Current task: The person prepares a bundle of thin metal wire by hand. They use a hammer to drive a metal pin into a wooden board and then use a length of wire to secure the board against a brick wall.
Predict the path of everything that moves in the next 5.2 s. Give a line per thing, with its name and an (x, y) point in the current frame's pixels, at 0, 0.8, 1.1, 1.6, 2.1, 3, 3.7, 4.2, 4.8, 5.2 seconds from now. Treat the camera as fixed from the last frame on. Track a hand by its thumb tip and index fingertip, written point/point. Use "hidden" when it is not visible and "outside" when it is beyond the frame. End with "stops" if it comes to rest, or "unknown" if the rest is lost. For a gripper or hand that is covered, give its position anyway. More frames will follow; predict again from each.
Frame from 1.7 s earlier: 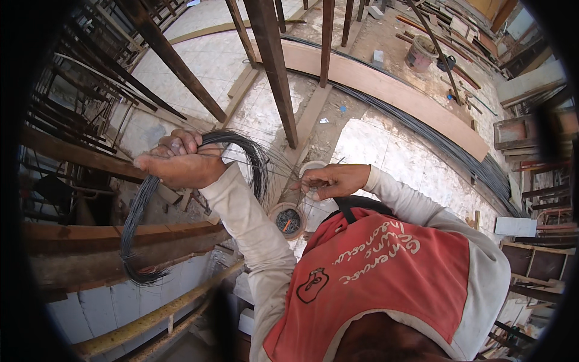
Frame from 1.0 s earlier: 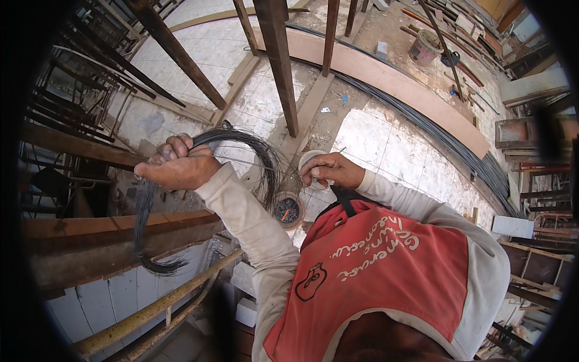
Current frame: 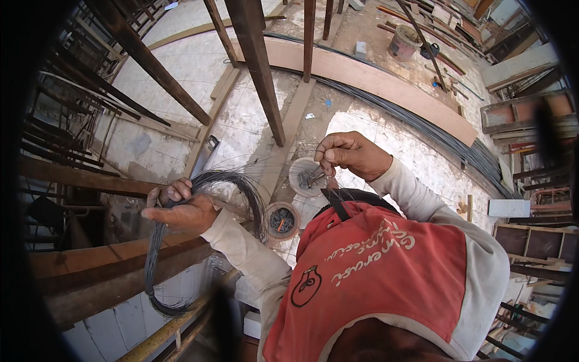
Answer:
curved bundle of thin metal wire: (181, 192) (177, 204) (176, 209) (170, 214) (167, 214) (169, 215) (172, 201) (199, 212) (261, 214) (264, 199)
length of thin tie wire: (282, 157) (279, 179) (286, 166) (283, 159) (276, 156) (257, 134) (282, 150) (271, 109) (277, 124) (266, 120)
left hand: (143, 218)/(164, 193) (144, 218)/(168, 198) (148, 213)/(175, 196) (145, 217)/(171, 199) (143, 215)/(167, 201) (171, 187)/(183, 190) (177, 170)/(186, 174) (236, 180)/(241, 180) (311, 186)/(306, 179) (315, 184)/(313, 177)
right hand: (330, 146)/(316, 151) (325, 180)/(325, 174) (331, 156)/(331, 155) (336, 141)/(334, 132) (325, 144)/(326, 153) (307, 127)/(308, 136) (338, 148)/(335, 155) (331, 126)/(326, 128) (320, 127)/(314, 130) (308, 146)/(304, 145)

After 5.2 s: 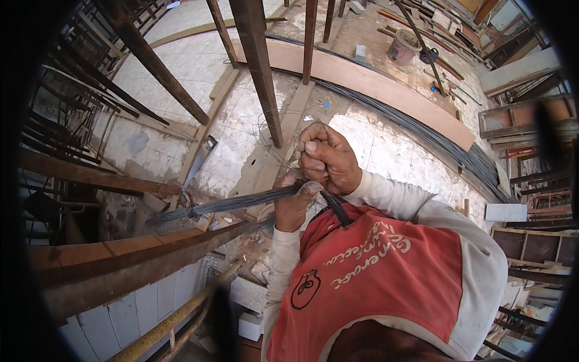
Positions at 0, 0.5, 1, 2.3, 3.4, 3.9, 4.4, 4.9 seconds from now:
curved bundle of thin metal wire: (262, 197) (271, 213) (266, 208) (243, 225) (225, 108) (174, 151) (192, 152) (184, 163)
length of thin tie wire: (267, 118) (276, 100) (267, 115) (333, 114) (344, 144) (314, 154) (289, 163) (338, 130)
left hand: (314, 183)/(312, 176) (330, 191)/(325, 180) (311, 183)/(312, 183) (267, 195)/(258, 165) (205, 93)/(226, 100) (140, 164)/(150, 163) (154, 170)/(168, 161) (151, 177)/(164, 173)
right hand: (308, 145)/(304, 143) (328, 117)/(323, 119) (314, 148)/(309, 148) (382, 104)/(372, 108) (394, 159)/(391, 163) (452, 171)/(448, 171) (309, 149)/(295, 162) (359, 138)/(360, 150)

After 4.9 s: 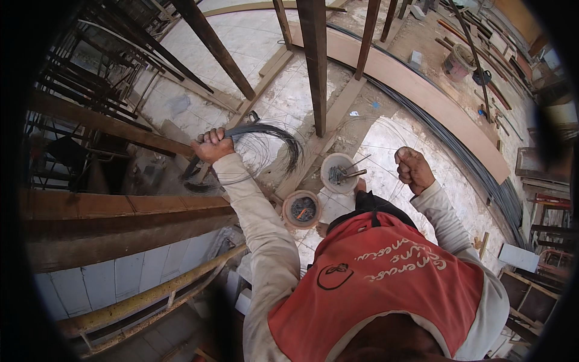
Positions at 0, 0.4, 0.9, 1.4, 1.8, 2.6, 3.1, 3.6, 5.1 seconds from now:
curved bundle of thin metal wire: (224, 135) (242, 144) (416, 151) (384, 118) (367, 108) stops
length of thin tie wire: (385, 136) hidden hidden hidden (369, 151) (261, 169) (224, 153) (187, 132) (158, 65)
left hand: (188, 142)/(202, 141) (214, 137)/(228, 141) (421, 157)/(416, 161) (345, 134)/(342, 140) (364, 153)/(373, 159) (182, 160)/(186, 152) (138, 137)/(143, 128) (116, 107)/(119, 104) (167, 78)/(169, 77)
right hand: (404, 148)/(402, 160) (472, 234)/(465, 232) (407, 251)/(407, 253) (442, 214)/(440, 215) (374, 162)/(373, 160) (308, 174)/(307, 173) (289, 163)/(283, 160) (258, 146)/(256, 148) (151, 43)/(151, 47)

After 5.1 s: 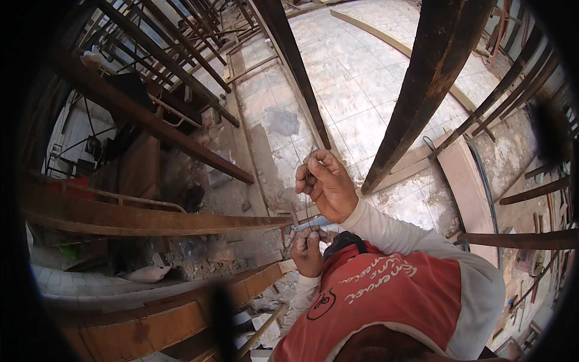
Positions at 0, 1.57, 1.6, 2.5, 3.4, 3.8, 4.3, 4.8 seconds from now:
length of thin tie wire: (308, 213) (313, 223) (313, 224) (326, 240) (272, 243) (247, 246) (223, 218) (198, 152)
left hand: (312, 234)/(313, 226) (324, 236)/(323, 230) (325, 236)/(324, 231) (330, 248)/(334, 243) (275, 250)/(280, 247) (248, 253)/(255, 250) (227, 223)/(233, 221) (201, 155)/(203, 154)
right hand: (316, 161)/(312, 162) (315, 208)/(296, 197) (315, 210)/(297, 200) (324, 229)/(315, 230) (273, 235)/(267, 236) (246, 237)/(246, 240) (223, 211)/(223, 212) (197, 144)/(195, 147)

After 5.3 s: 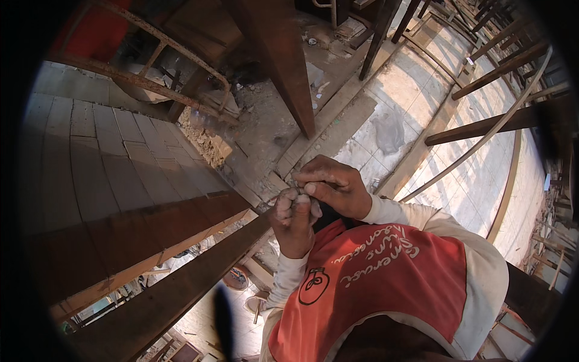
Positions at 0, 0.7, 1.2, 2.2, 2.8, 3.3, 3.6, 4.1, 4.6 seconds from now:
length of thin tie wire: (299, 189) (284, 187) (271, 173) (160, 187) (125, 150) (123, 159) (128, 162) stops
left hand: (303, 196)/(305, 192) (287, 194)/(292, 191) (277, 182)/(282, 177) (168, 188)/(168, 188) (129, 159)/(129, 158) (128, 163)/(128, 164) (134, 167)/(135, 168) stops
right hand: (311, 188)/(300, 178) (294, 183)/(289, 179) (277, 164)/(272, 163) (151, 181)/(150, 177) (124, 142)/(118, 145) (121, 150)/(117, 154) (124, 152)/(120, 158) (129, 153)/(126, 159) (125, 155)/(125, 156)

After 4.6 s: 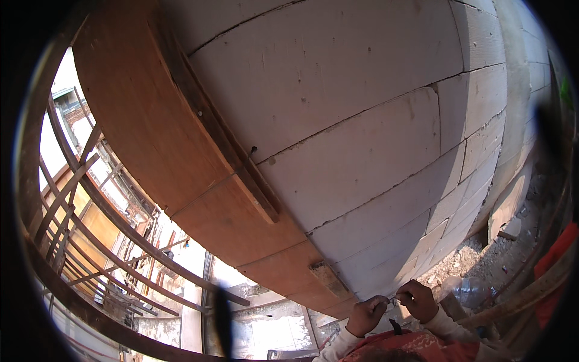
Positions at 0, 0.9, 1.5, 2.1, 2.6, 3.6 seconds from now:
length of thin tie wire: (392, 300) (395, 309) (379, 317) (379, 301) (385, 304) (301, 291)
left hand: (385, 304)/(385, 301) (393, 315)/(395, 313) (379, 325)/(384, 320) (365, 301)/(367, 304) (382, 309)/(383, 306) (166, 262)/(172, 256)
right hand: (399, 297)/(400, 293) (400, 310)/(398, 312) (386, 316)/(382, 320) (381, 306)/(387, 299) (391, 308)/(392, 306) (381, 295)/(365, 290)

